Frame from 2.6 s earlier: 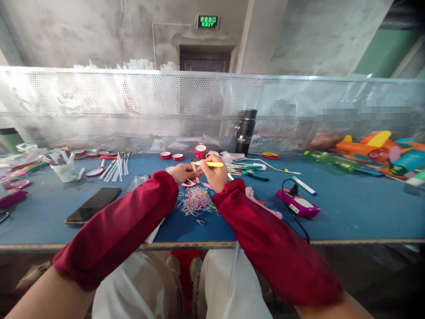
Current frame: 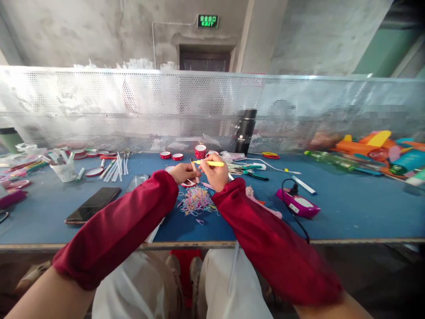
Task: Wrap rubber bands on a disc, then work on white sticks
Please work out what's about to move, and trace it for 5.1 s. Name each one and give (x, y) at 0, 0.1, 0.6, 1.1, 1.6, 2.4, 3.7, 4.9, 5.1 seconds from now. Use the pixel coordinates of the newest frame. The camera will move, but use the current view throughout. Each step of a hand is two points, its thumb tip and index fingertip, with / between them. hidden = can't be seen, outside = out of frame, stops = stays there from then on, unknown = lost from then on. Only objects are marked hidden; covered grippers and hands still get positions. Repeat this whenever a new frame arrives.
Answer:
yellow marker pen: (209, 163) (209, 163) (212, 162) hidden hidden (211, 146) (219, 158) stops
wooden craft stick with dark tip: (195, 171) (195, 171) (195, 170) (195, 164) (196, 155) (215, 181) (206, 178) stops

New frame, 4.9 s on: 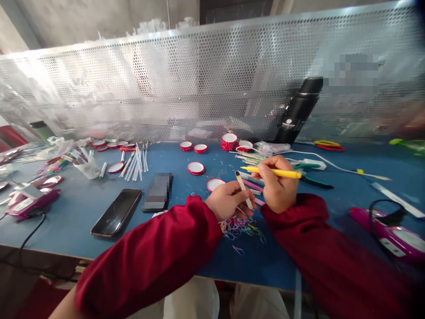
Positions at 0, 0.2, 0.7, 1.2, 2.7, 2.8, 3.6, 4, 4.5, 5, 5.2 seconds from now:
yellow marker pen: (272, 172) (273, 173) (273, 176) (271, 176) (273, 180) (275, 179) (276, 180) (274, 179) (277, 179) stops
right hand: (260, 164)/(259, 168) (260, 165)/(259, 170) (260, 167)/(258, 172) (258, 168)/(257, 174) (260, 171)/(262, 179) stops

